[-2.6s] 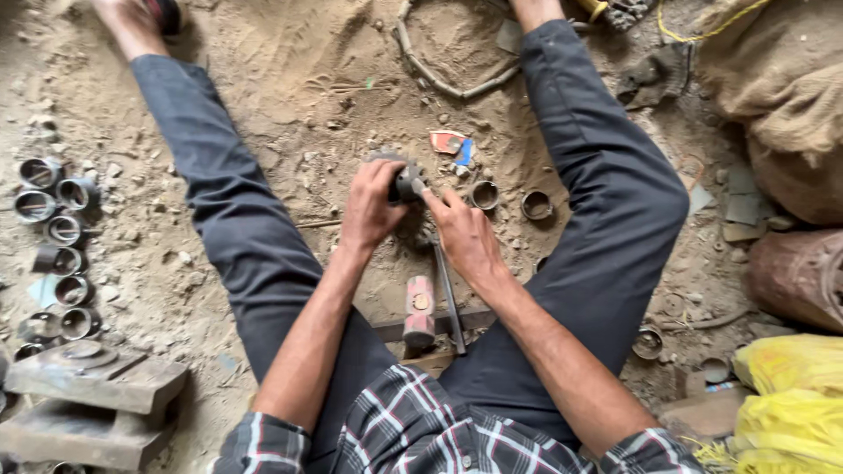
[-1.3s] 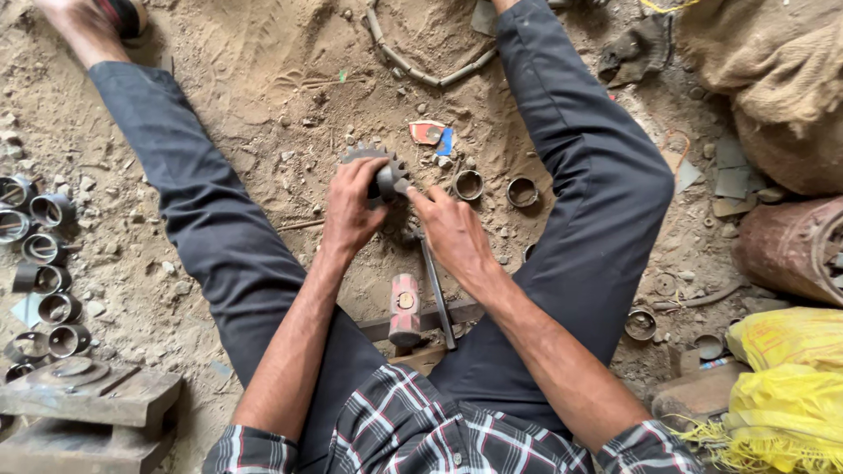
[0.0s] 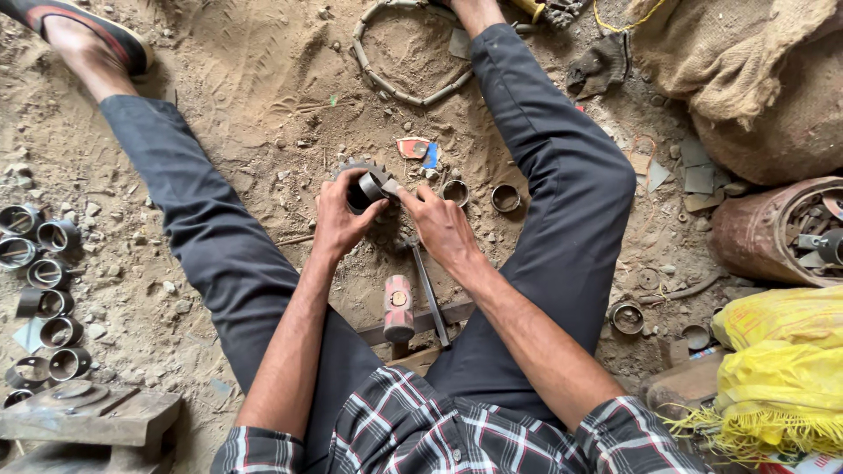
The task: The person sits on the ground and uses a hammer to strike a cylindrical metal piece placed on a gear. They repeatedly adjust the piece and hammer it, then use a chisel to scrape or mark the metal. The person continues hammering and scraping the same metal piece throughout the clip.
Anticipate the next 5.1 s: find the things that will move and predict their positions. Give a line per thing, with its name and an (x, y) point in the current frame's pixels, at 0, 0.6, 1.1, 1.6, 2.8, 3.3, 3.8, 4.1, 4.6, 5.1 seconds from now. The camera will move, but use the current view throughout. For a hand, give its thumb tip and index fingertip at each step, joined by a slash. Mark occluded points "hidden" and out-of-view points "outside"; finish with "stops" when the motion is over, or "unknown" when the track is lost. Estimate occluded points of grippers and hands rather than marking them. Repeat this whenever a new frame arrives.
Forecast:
flat metal file (scraping tool): (396, 191) (420, 185) (418, 177) (406, 186) (378, 190) (398, 166) (402, 161) (406, 156) (404, 170) (393, 175)
left hand: (386, 206)/(367, 174) (393, 211)/(381, 177) (386, 210)/(373, 175) (376, 210)/(371, 170) (362, 214)/(363, 173) (376, 209)/(371, 166) (380, 208)/(375, 167) (379, 210)/(378, 168) (381, 211)/(382, 167) (374, 211)/(375, 168)
right hand: (422, 202)/(403, 184) (425, 191)/(419, 179) (414, 178)/(416, 170) (392, 192)/(396, 176) (377, 191)/(366, 164) (399, 171)/(396, 145) (402, 161)/(397, 136) (408, 153)/(403, 129) (400, 166)/(393, 141) (388, 182)/(378, 153)

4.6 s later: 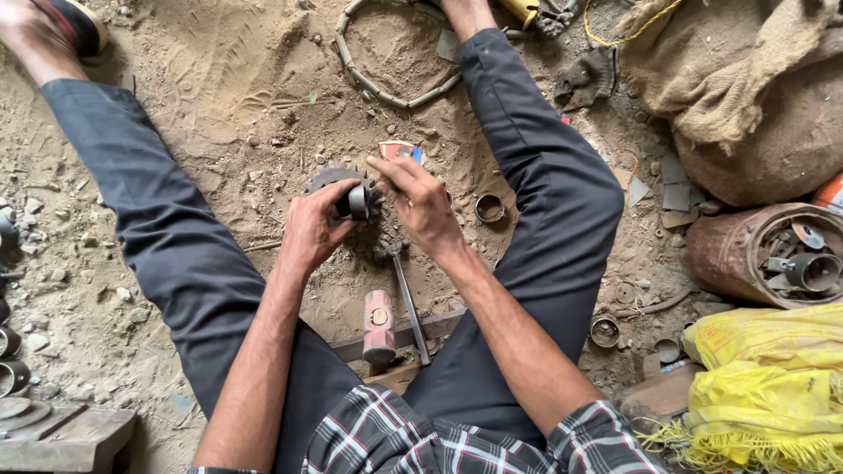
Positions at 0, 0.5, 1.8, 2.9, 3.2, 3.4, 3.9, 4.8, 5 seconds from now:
flat metal file (scraping tool): (385, 187) (374, 194) (403, 181) (404, 192) (399, 185) (394, 189) (386, 193) (378, 191) (375, 196)
left hand: (358, 227)/(360, 181) (350, 226)/(353, 181) (361, 214)/(333, 181) (361, 218)/(339, 188) (360, 218)/(341, 182) stops
right hand: (381, 183)/(374, 156) (368, 201)/(359, 170) (392, 188)/(401, 164) (408, 178)/(421, 165) (414, 178)/(421, 158) (408, 185)/(409, 164) (396, 193)/(392, 177) (391, 194)/(386, 183) (385, 198)/(378, 184)

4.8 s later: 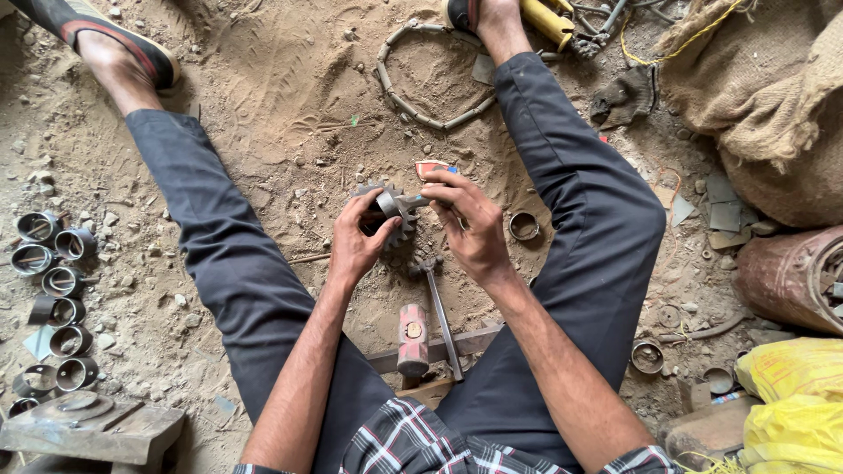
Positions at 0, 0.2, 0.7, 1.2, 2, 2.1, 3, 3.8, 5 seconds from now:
short cylindrical metal sleeve: (381, 208) (380, 209) (378, 209) (379, 208) (386, 213) (385, 215) (374, 219) (383, 227) (401, 216)
flat metal file (scraping tool): (418, 201) (414, 205) (415, 204) (407, 213) (421, 209) (422, 208) (402, 233) (405, 230) (418, 228)
left hand: (398, 222)/(381, 189) (397, 222)/(382, 190) (396, 222)/(381, 189) (394, 222)/(380, 189) (394, 235)/(377, 204) (391, 235)/(377, 208) (385, 233)/(370, 200) (387, 242)/(378, 207) (384, 235)/(409, 201)
right hand: (430, 204)/(425, 193) (424, 208)/(417, 194) (426, 206)/(420, 193) (411, 220)/(399, 211) (417, 209)/(424, 194) (420, 213)/(425, 200) (415, 247)/(403, 224) (418, 245)/(411, 229) (418, 235)/(416, 221)

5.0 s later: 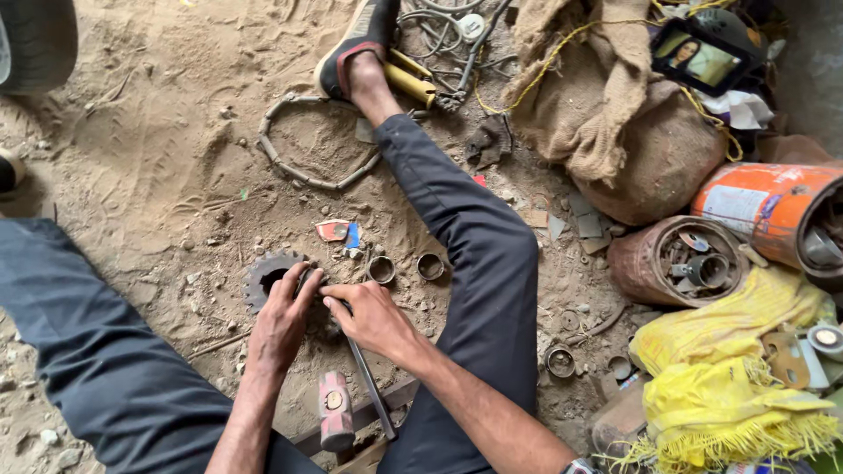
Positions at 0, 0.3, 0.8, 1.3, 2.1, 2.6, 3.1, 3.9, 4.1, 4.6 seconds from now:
short cylindrical metal sleeve: (308, 283) (306, 289) (301, 294) (301, 298) (294, 289) (289, 289) (298, 297) (295, 282) (295, 284) (302, 288)
left hand: (294, 306)/(314, 267) (309, 311)/(305, 274) (315, 311)/(297, 279) (311, 313)/(293, 281) (306, 310)/(282, 273) (310, 305)/(290, 272) (315, 317)/(290, 281) (318, 297)/(292, 263) (319, 297)/(292, 266) (319, 310)/(297, 266)
right hand: (326, 300)/(323, 286) (323, 307)/(317, 290) (329, 316)/(324, 301) (331, 318)/(321, 298) (336, 310)/(316, 288) (333, 309)/(319, 289) (340, 312)/(324, 294) (339, 295)/(320, 277) stops

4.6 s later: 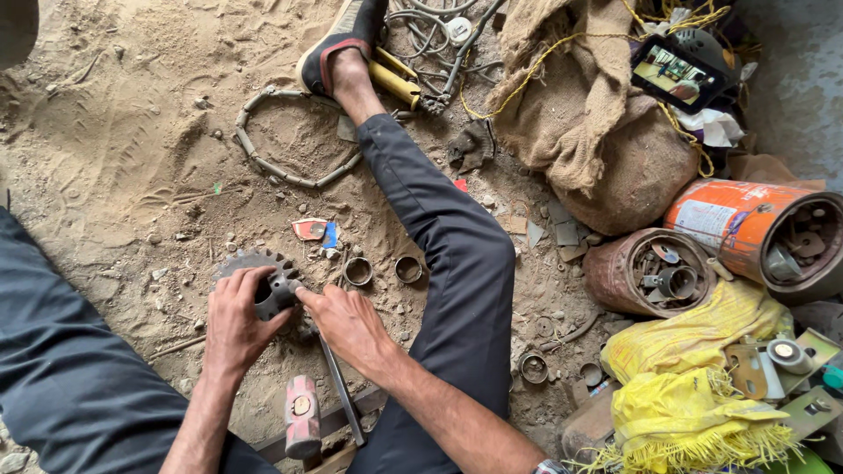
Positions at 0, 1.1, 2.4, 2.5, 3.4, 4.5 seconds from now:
short cylindrical metal sleeve: (274, 291) (275, 283) (273, 289) (272, 292) (257, 294) (256, 304)
flat metal file (scraping tool): (299, 290) (303, 286) (300, 289) (298, 291) (289, 311) (285, 307)
left hand: (291, 315)/(270, 268) (288, 306)/(270, 267) (298, 305)/(269, 275) (296, 305)/(270, 276) (275, 318)/(246, 280) (275, 317)/(255, 285)
right hand: (315, 304)/(300, 286) (317, 302)/(305, 284) (318, 304)/(303, 287) (315, 307)/(300, 289) (301, 318)/(291, 302) (301, 320)/(292, 302)

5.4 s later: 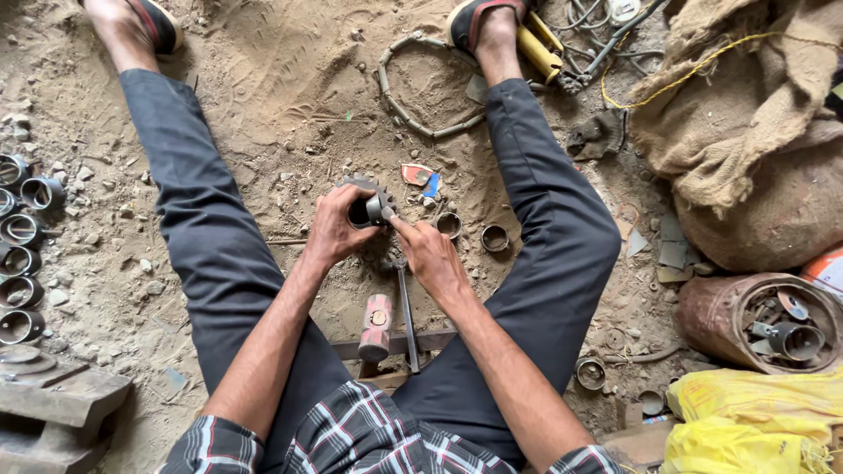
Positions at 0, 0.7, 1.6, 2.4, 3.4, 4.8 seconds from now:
left hand: (379, 229)/(370, 193) (360, 222)/(370, 193) (365, 226)/(363, 193) (372, 225)/(363, 188) (367, 230)/(361, 195) (360, 241)/(364, 203)

